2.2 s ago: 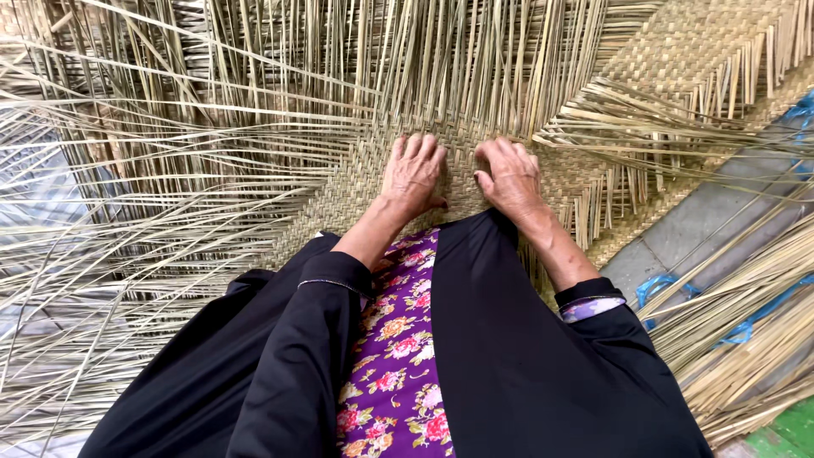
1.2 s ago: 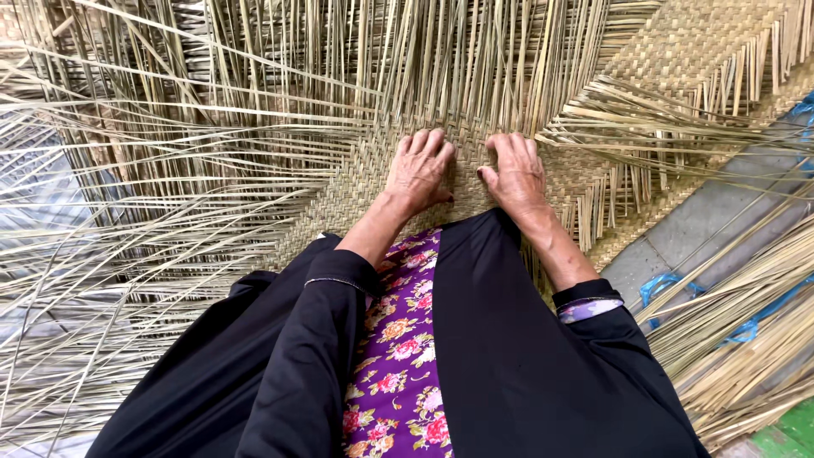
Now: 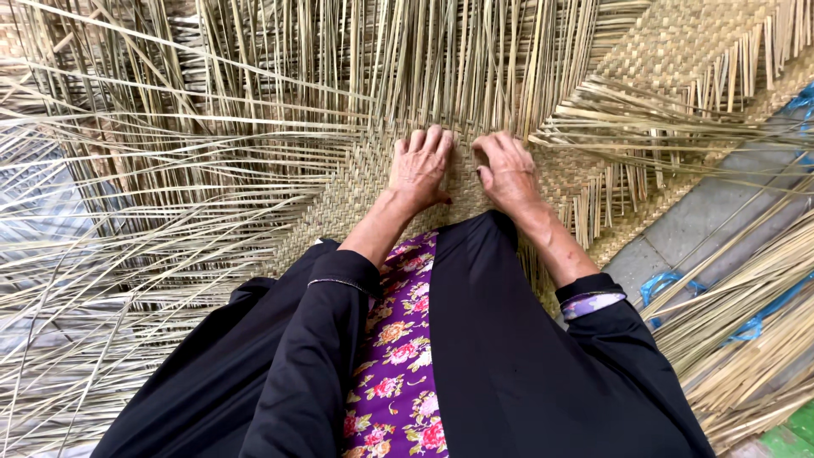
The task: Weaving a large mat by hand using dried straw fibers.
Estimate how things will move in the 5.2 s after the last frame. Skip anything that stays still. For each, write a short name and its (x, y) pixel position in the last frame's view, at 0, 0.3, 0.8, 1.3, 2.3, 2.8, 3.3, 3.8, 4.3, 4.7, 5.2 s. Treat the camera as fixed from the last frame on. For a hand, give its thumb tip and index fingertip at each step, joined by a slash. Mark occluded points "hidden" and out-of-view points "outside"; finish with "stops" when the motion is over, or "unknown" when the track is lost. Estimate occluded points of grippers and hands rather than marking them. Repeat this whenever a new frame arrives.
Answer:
left hand: (446, 198)/(446, 142) (448, 198)/(449, 152) (447, 195)/(444, 148) (447, 194)/(446, 145) (457, 183)/(455, 142) (454, 182)/(455, 130) (451, 185)/(452, 159) (375, 251)/(386, 215) (340, 230)/(334, 210) (367, 237)/(351, 192) (279, 192)/(278, 185)
right hand: (485, 172)/(480, 154) (483, 171)/(476, 162) (496, 166)/(492, 144) (496, 162)/(488, 151) (491, 159)/(483, 147) (490, 158)/(488, 127) (487, 181)/(479, 165) (508, 190)/(502, 165) (400, 225)/(387, 210) (385, 224)/(368, 197) (392, 229)/(369, 207)

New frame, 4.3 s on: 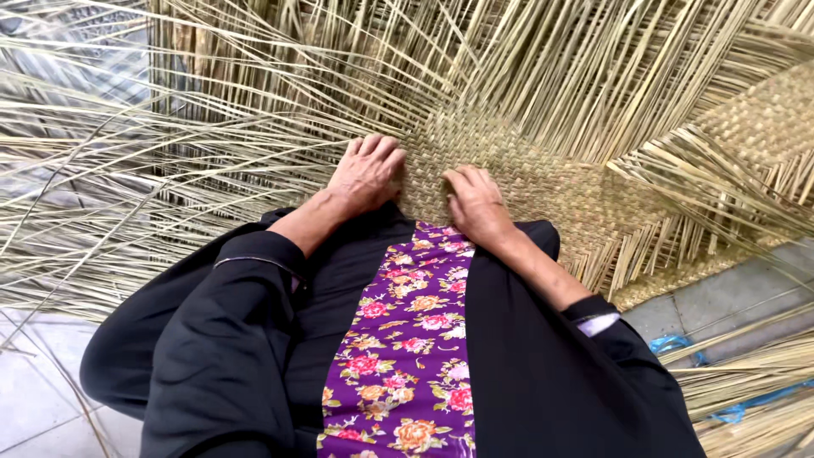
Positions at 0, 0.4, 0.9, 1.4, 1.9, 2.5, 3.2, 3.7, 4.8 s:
left hand: (393, 184)/(395, 163) (414, 201)/(416, 151) (347, 126)/(350, 118) (391, 184)/(392, 162) (397, 193)/(392, 148) (409, 193)/(407, 147) (412, 195)/(412, 145) (416, 191)/(429, 138) (420, 189)/(426, 143)
right hand: (456, 199)/(448, 180) (439, 194)/(434, 161) (446, 201)/(434, 171) (439, 203)/(429, 171) (438, 203)/(427, 171) (440, 189)/(431, 161) (434, 197)/(423, 169) (457, 174)/(445, 154) (464, 170)/(453, 151)

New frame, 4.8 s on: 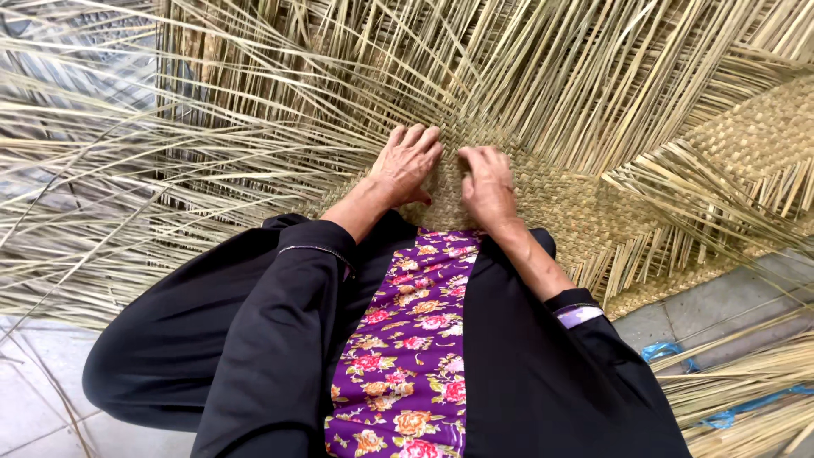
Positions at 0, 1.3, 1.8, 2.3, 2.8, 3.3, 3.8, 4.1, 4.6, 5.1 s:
left hand: (425, 197)/(432, 152) (430, 194)/(443, 148) (438, 188)/(450, 139) (442, 190)/(455, 137) (445, 188)/(456, 146) (446, 191)/(461, 145) (454, 187)/(468, 139) stops
right hand: (470, 179)/(460, 160) (465, 176)/(469, 154) (483, 177)/(484, 156) (479, 172)/(477, 151) (483, 168)/(484, 151) (476, 184)/(474, 162) (491, 172)/(493, 151) (491, 171)/(488, 149) (486, 172)/(483, 151) (484, 182)/(483, 154)

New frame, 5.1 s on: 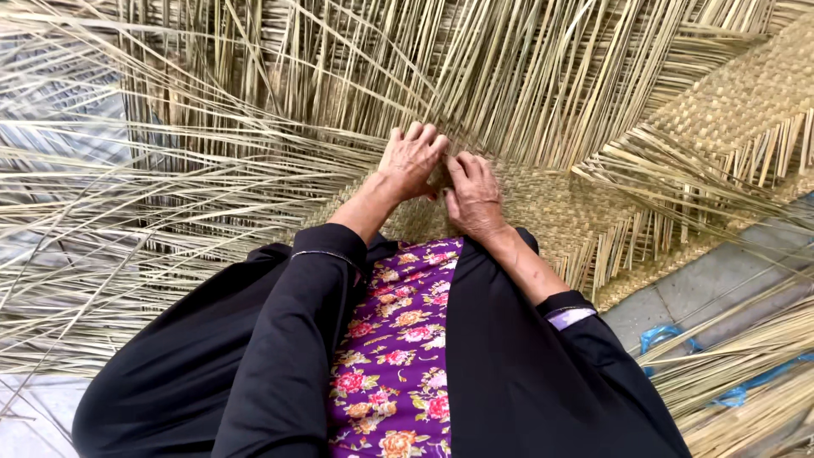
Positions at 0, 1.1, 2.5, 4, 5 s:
left hand: (432, 201)/(437, 155) (431, 199)/(439, 123) (447, 186)/(429, 147) (458, 248)/(459, 197) (436, 176)/(438, 154)
right hand: (455, 193)/(450, 167) (461, 173)/(460, 150) (481, 149)/(466, 133) (470, 195)/(456, 177) (472, 192)/(456, 168)

